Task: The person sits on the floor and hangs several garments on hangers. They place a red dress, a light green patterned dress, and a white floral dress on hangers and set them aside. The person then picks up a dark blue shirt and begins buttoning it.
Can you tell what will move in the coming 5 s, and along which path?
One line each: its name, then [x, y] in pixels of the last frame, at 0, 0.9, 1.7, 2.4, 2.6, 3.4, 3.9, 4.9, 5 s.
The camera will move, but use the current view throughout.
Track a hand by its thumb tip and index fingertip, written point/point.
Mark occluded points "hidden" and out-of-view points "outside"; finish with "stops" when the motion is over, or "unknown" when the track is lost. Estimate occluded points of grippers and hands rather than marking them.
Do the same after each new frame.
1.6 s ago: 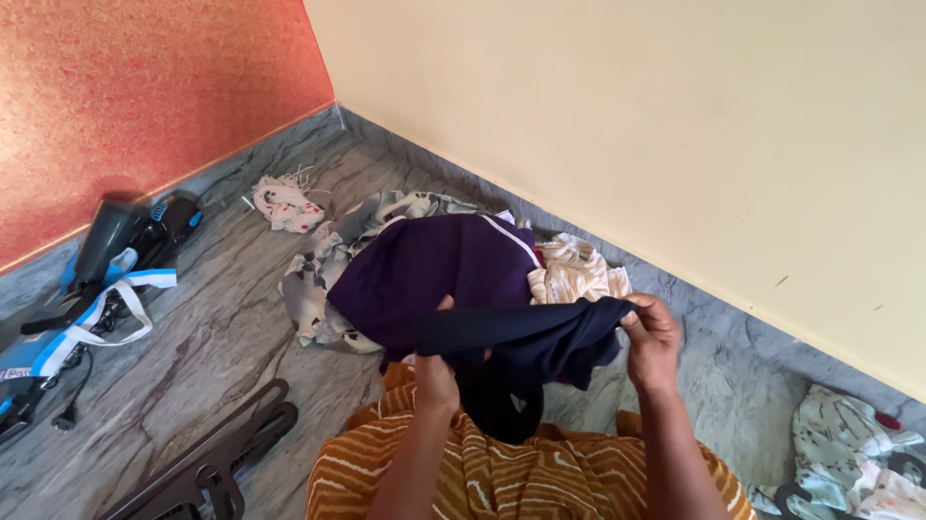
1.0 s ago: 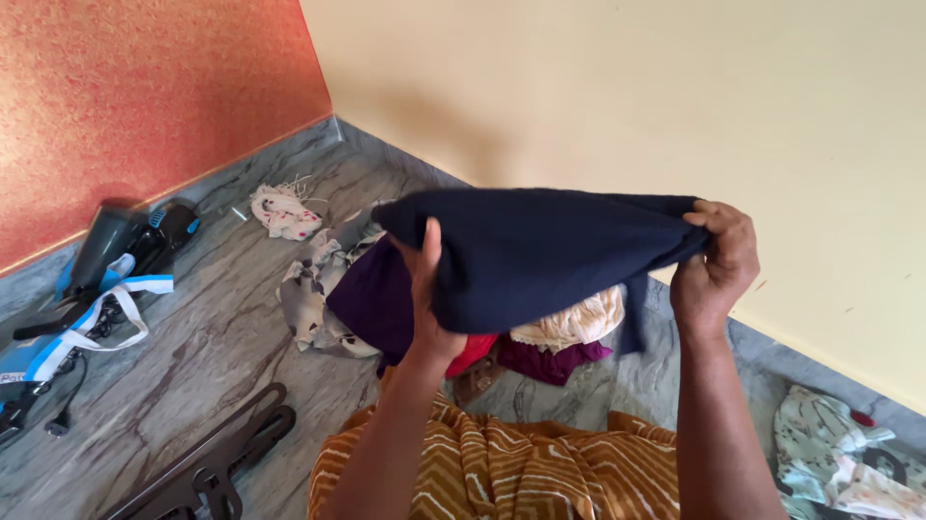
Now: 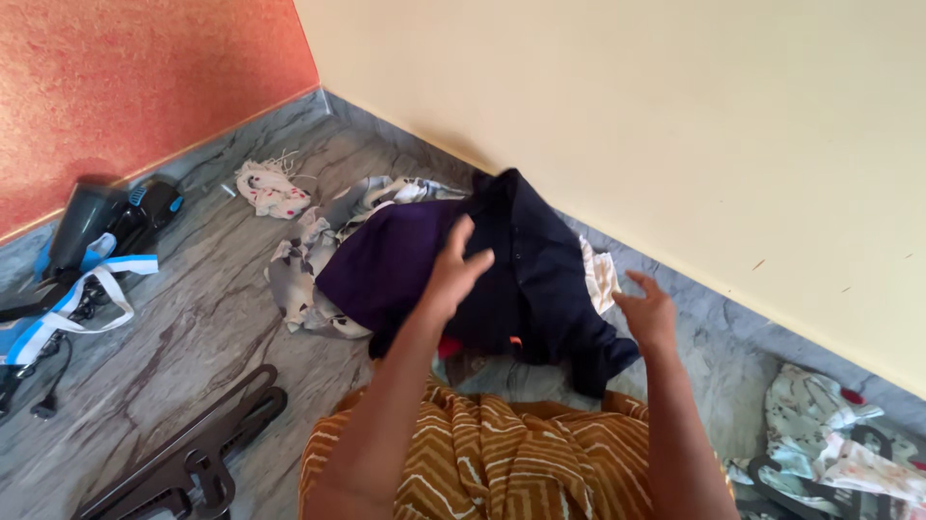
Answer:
dark blue shirt: [530, 274] [506, 271] [498, 283] [500, 301] [501, 300] [509, 303] [513, 302] [510, 297] [510, 295]
left hand: [489, 257]/[467, 225] [483, 373]/[508, 348] [491, 349]/[480, 334] [473, 332]/[477, 326] [487, 333]/[483, 324] [498, 335]/[501, 332] [506, 338]/[503, 318] [504, 331]/[508, 324] [503, 330]/[507, 322]
right hand: [615, 294]/[631, 274] [549, 362]/[544, 357] [532, 389]/[535, 384] [517, 411]/[518, 410] [520, 396]/[522, 395] [518, 333]/[517, 326] [516, 331]/[518, 326] [523, 326]/[522, 323] [522, 323]/[522, 320]

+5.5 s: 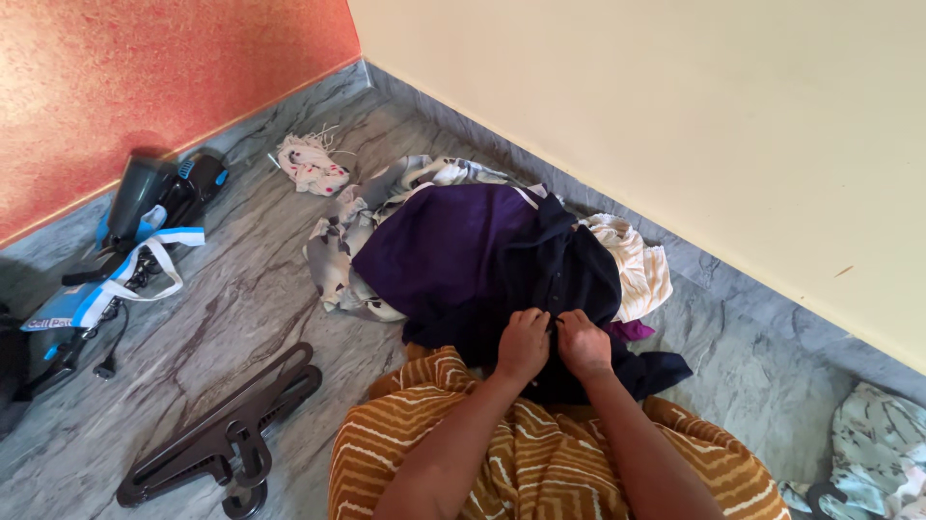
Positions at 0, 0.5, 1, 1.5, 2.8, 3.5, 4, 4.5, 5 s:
left hand: [545, 333]/[547, 314] [539, 327]/[548, 321] [541, 328]/[543, 331] [542, 328]/[545, 327] [540, 329]/[547, 322] [539, 328]/[547, 320] [551, 335]/[545, 323] [546, 338]/[543, 335] [545, 334]/[548, 327]

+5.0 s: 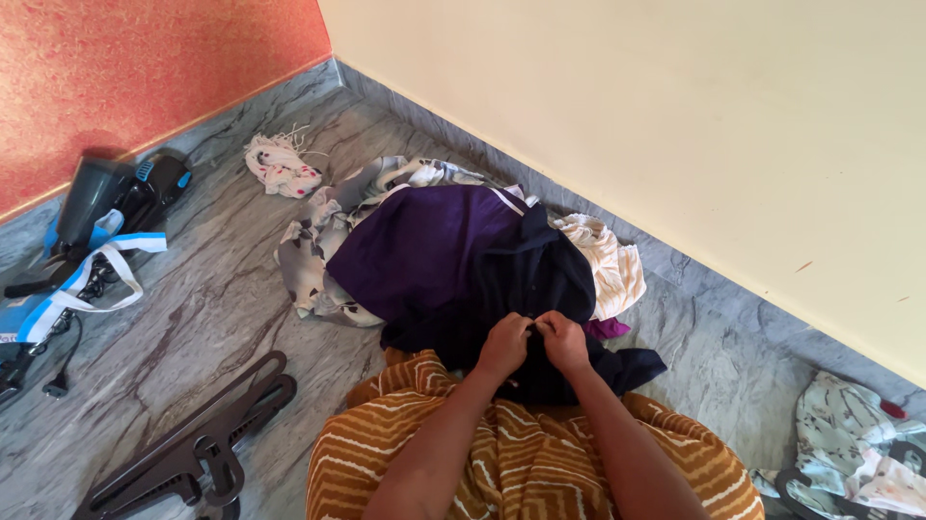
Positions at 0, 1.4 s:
left hand: [527, 332]/[530, 325] [480, 310]/[482, 306]
right hand: [540, 322]/[541, 319] [557, 320]/[560, 314]

